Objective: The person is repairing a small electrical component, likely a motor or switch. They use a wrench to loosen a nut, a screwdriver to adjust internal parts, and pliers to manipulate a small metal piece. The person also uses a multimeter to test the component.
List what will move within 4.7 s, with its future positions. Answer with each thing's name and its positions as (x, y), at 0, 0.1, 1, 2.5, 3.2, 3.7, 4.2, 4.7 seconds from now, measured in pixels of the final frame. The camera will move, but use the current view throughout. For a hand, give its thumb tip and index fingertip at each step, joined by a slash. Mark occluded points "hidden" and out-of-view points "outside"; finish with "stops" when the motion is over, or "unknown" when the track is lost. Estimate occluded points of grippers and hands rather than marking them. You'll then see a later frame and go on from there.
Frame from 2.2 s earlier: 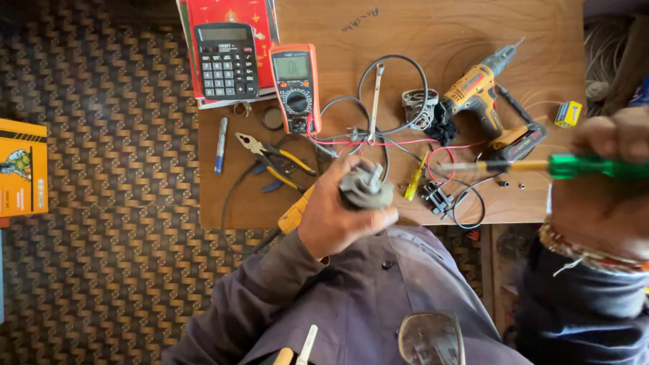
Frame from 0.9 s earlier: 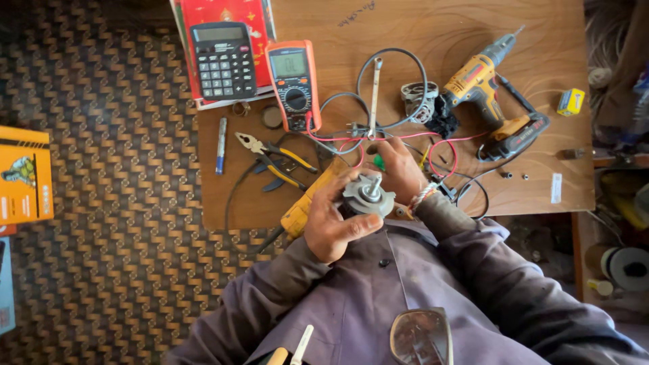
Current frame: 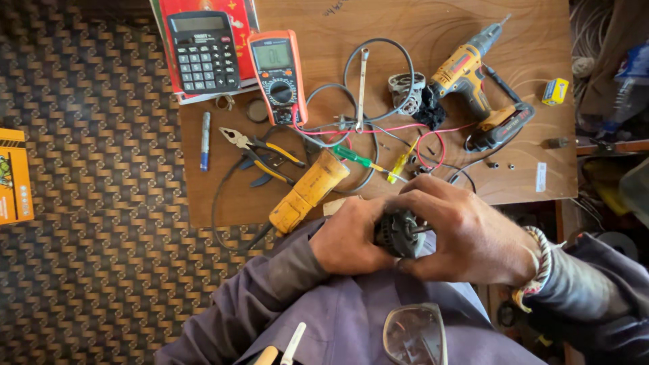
motor armature with grey fan plate: (398, 232) (399, 233) (394, 228) (399, 238) (401, 237) (407, 242) (407, 233) (417, 242)
left hand: (401, 260)/(410, 216) (402, 258)/(414, 215) (396, 242)/(389, 157) (403, 253)/(394, 213) (401, 246)/(397, 216) (407, 247)/(401, 221) (403, 246)/(398, 210) (414, 248)/(409, 223)
right hand: (407, 265)/(390, 208) (410, 270)/(393, 210) (409, 268)/(389, 199) (399, 279)/(397, 210) (397, 272)/(398, 212) (401, 270)/(409, 211) (402, 265)/(413, 204) (412, 275)/(423, 213)

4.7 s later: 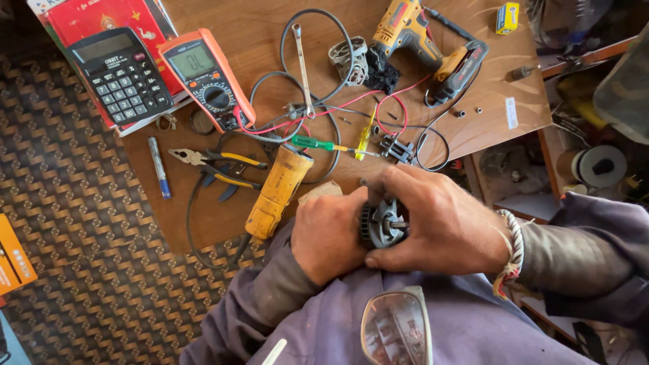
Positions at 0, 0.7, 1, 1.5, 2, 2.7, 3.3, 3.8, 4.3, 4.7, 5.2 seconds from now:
motor armature with grey fan plate: (380, 223) (389, 233) (391, 234) (389, 237) (388, 233) (349, 219) (346, 217) (345, 210) (344, 210) (352, 221) (332, 215)
left hand: (384, 228)/(372, 204) (382, 238)/(373, 214) (390, 246)/(385, 214) (384, 245)/(377, 217) (382, 241)/(373, 216) (365, 224)/(359, 195) (370, 232)/(361, 195) (369, 221)/(360, 189) (368, 222)/(351, 194) (353, 233)/(345, 207) (353, 221)/(341, 201)
right hand: (378, 261)/(375, 194) (399, 270)/(388, 210) (392, 268)/(389, 209) (395, 268)/(388, 208) (396, 267)/(393, 205) (363, 253)/(346, 181) (361, 255)/(349, 178) (361, 239)/(349, 183) (363, 220)/(361, 197) (375, 235)/(369, 210) (357, 230)/(346, 195)

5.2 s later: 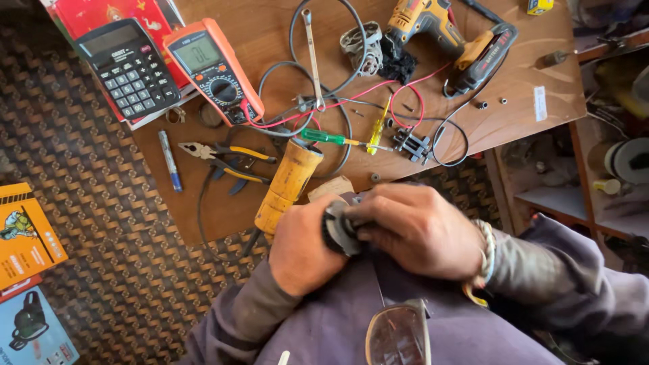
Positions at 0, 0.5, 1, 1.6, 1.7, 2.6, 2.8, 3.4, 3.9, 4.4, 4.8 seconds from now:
motor armature with grey fan plate: (340, 227) (284, 207) (233, 230) (179, 244) (177, 240) (274, 234) (283, 238) (281, 239) (280, 241) (276, 236) (273, 245)
yellow and black combination pliers: (223, 158) (223, 158) (223, 158) (234, 133) (230, 132) (332, 217) (345, 220) (346, 218) (349, 216) (363, 199) (359, 207)
left hand: (362, 233)/(349, 211) (319, 214)/(302, 203) (264, 229)/(259, 224) (196, 246)/(195, 234) (196, 245)/(195, 234) (306, 257)/(290, 219) (314, 260)/(295, 228) (310, 255)/(285, 234) (300, 255)/(281, 236) (297, 251)/(281, 228) (301, 261)/(287, 238)
right hand: (366, 245)/(354, 210) (381, 182)/(379, 160) (286, 199)/(281, 179) (257, 151)/(270, 141) (255, 143)/(272, 141) (383, 254)/(391, 231) (391, 246)/(396, 225) (390, 238)/(372, 217) (395, 244)/(376, 208) (399, 235)/(380, 203) (396, 235)/(378, 221)

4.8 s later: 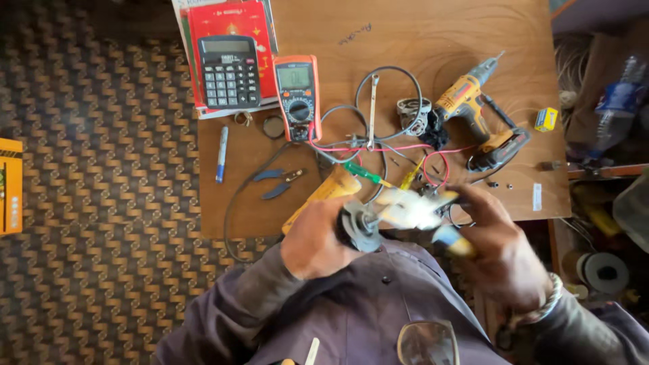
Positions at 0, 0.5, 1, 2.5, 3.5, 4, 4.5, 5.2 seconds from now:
motor armature with grey fan plate: (357, 226) (362, 225) (368, 222) (385, 227) (393, 248) (390, 259) (378, 236) (316, 176)
yellow and black combination pliers: (431, 215) (433, 221) (422, 231) (505, 204) (496, 223) (465, 254) (437, 236) (383, 192)
left hand: (382, 245)/(370, 224) (383, 233)/(365, 219) (388, 237)/(374, 217) (411, 253)/(398, 204) (385, 273)/(407, 218) (404, 270)/(406, 235) (394, 287)/(389, 209) (336, 183)/(327, 162)
right hand: (448, 251)/(438, 234) (440, 252)/(433, 240) (441, 264)/(431, 250) (462, 255)/(461, 256) (452, 267)/(453, 257) (479, 282)/(466, 246) (450, 276)/(443, 241) (389, 259)/(391, 193)

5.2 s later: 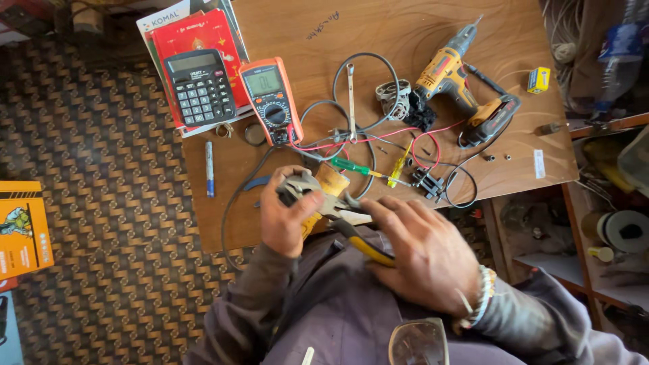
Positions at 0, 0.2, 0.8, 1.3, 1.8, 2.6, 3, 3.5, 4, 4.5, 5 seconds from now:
motor armature with grey fan plate: (296, 191) (292, 176) (285, 149) (309, 179) (290, 177) (325, 216) (325, 220) (315, 223) (317, 224) (317, 226) (325, 225)
yellow and black combination pliers: (340, 212) (326, 209) (313, 197) (336, 226) (344, 230) (399, 210) (396, 213) (398, 210) stops
left hand: (316, 196)/(307, 175) (304, 181)/(305, 163) (292, 152)/(300, 136) (318, 193)/(325, 169) (245, 150)/(290, 149) (304, 181)/(331, 182) (293, 178)/(332, 182) (296, 194)/(327, 190) (265, 179)/(317, 187) (258, 185)/(317, 192) (311, 219)/(325, 191)
right hand: (374, 267)/(366, 202) (352, 282)/(349, 202) (346, 249)/(339, 197) (384, 255)/(327, 250) (390, 309)/(324, 262) (409, 275)/(384, 244) (405, 282)/(385, 253) (405, 279)/(384, 249) (407, 276)/(382, 244) (408, 281)/(383, 247) (411, 282)/(387, 241)

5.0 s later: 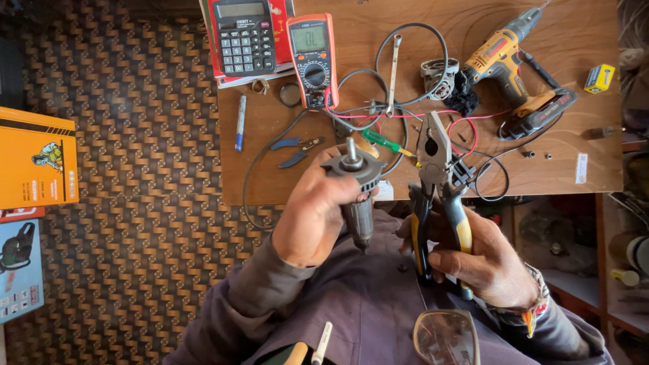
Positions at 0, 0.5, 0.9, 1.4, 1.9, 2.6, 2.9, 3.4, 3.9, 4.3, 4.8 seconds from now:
motor armature with grey fan plate: (356, 190) (346, 171) (366, 181) (359, 182) (362, 186) (364, 182) (332, 169) (291, 191) (277, 208) (292, 196) (370, 198)
yellow and black combination pliers: (436, 190) (435, 201) (417, 203) (421, 203) (423, 204) (432, 207) (427, 199) (331, 170) (294, 156) (288, 160) (288, 160)
left hand: (344, 180)/(358, 156) (378, 196)/(332, 124) (390, 201)/(361, 131) (382, 208)/(366, 135) (378, 206)/(371, 131) (382, 205)/(384, 140) (360, 189)/(340, 140) (275, 202)/(305, 163) (275, 218)/(289, 181) (282, 199)/(305, 170) (369, 221)/(364, 157)
right hand: (436, 261)/(414, 218) (454, 245)/(455, 177) (434, 252)/(427, 178) (442, 256)/(427, 182) (454, 251)/(429, 182) (468, 264)/(441, 193) (457, 249)/(441, 179) (354, 198)/(335, 160) (301, 176)/(290, 151) (313, 154)/(307, 144) (371, 222)/(369, 169)

